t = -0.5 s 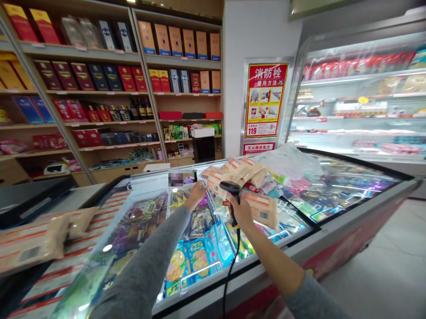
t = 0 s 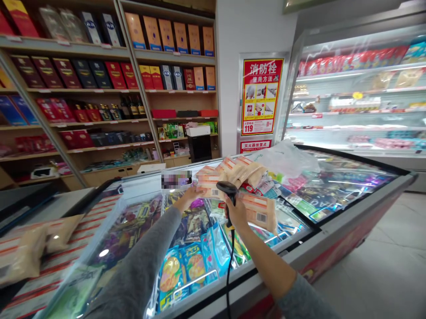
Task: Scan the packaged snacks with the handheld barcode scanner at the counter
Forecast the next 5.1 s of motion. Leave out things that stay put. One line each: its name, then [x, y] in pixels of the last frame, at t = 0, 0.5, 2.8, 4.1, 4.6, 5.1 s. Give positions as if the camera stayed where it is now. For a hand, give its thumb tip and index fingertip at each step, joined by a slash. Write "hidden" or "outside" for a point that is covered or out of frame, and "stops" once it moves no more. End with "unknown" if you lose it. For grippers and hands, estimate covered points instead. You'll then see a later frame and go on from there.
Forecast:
black handheld barcode scanner: [228, 194] [178, 205] [105, 246] [252, 202] [265, 205] [163, 213]
tan snack packet with orange label: [210, 183] [147, 201] [52, 242] outside stops
left hand: [209, 192]/[205, 191] [143, 206]/[140, 207] [26, 260]/[23, 254] [222, 210]/[222, 205] unknown
right hand: [225, 195]/[227, 203] [173, 207]/[180, 217] [94, 255]/[112, 260] [249, 205]/[249, 216] [263, 207]/[263, 219] [159, 217]/[168, 226]

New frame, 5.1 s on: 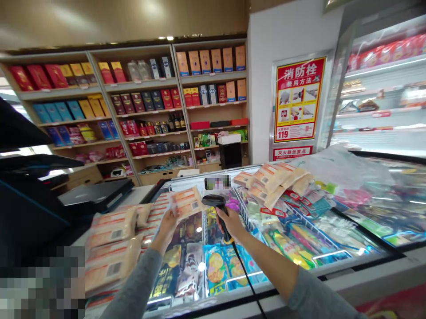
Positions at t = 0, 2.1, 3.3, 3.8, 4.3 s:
black handheld barcode scanner: [216, 206] [201, 212] [240, 189] [278, 185] [270, 186]
tan snack packet with orange label: hidden [174, 203] [156, 212] stops
right hand: [215, 208]/[219, 217] [196, 212]/[202, 221] [236, 190]/[239, 200] [274, 188]/[273, 195] [267, 189]/[266, 197]

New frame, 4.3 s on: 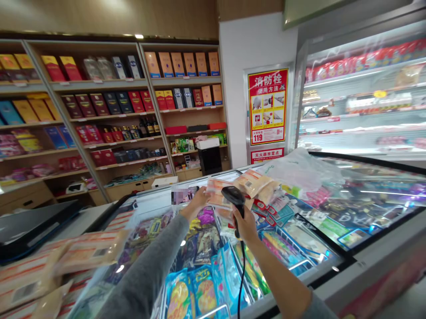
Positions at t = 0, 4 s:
black handheld barcode scanner: [235, 200] [127, 235]
right hand: [231, 204]/[232, 213] [121, 238]/[124, 249]

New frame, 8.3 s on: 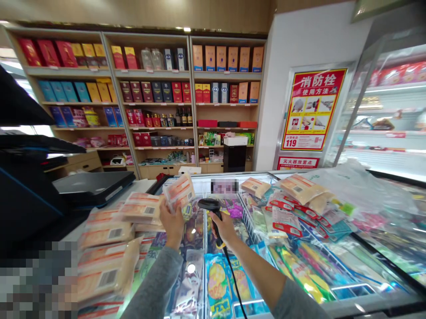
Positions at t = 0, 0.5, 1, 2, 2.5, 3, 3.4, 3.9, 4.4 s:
black handheld barcode scanner: [212, 209] [197, 207] [239, 200] [330, 203] [295, 198] [232, 209] [228, 215] stops
tan snack packet with orange label: [179, 191] [172, 199] [172, 207] stops
tan snack packet with orange label: [301, 188] [301, 188] [301, 188] [273, 188] [259, 189] [206, 196] stops
left hand: [179, 204]/[167, 197] [177, 210]/[176, 200] [202, 210]/[202, 203] unknown
right hand: [208, 211]/[212, 219] [194, 206]/[197, 216] [236, 201]/[238, 210] [327, 202]/[321, 214] [293, 199]/[290, 209] [231, 211]/[233, 221] [228, 221]/[231, 228] stops

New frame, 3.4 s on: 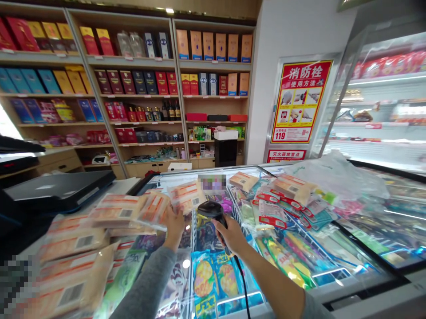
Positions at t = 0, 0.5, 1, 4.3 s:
black handheld barcode scanner: [212, 214] [213, 214] [213, 214] [316, 195]
tan snack packet with orange label: [188, 196] [188, 196] [188, 197] [117, 197]
right hand: [211, 220]/[215, 226] [211, 219]/[217, 227] [211, 219]/[215, 226] [311, 193]/[308, 206]

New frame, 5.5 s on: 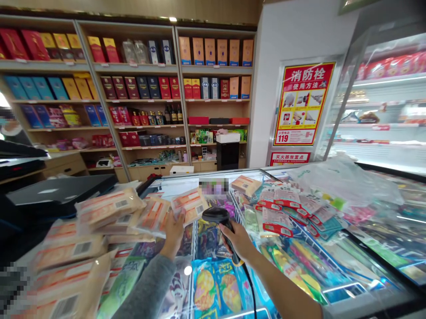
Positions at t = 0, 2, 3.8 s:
black handheld barcode scanner: [218, 220] [164, 232] [282, 191]
right hand: [218, 223]/[222, 232] [159, 241]/[167, 248] [280, 192]/[279, 202]

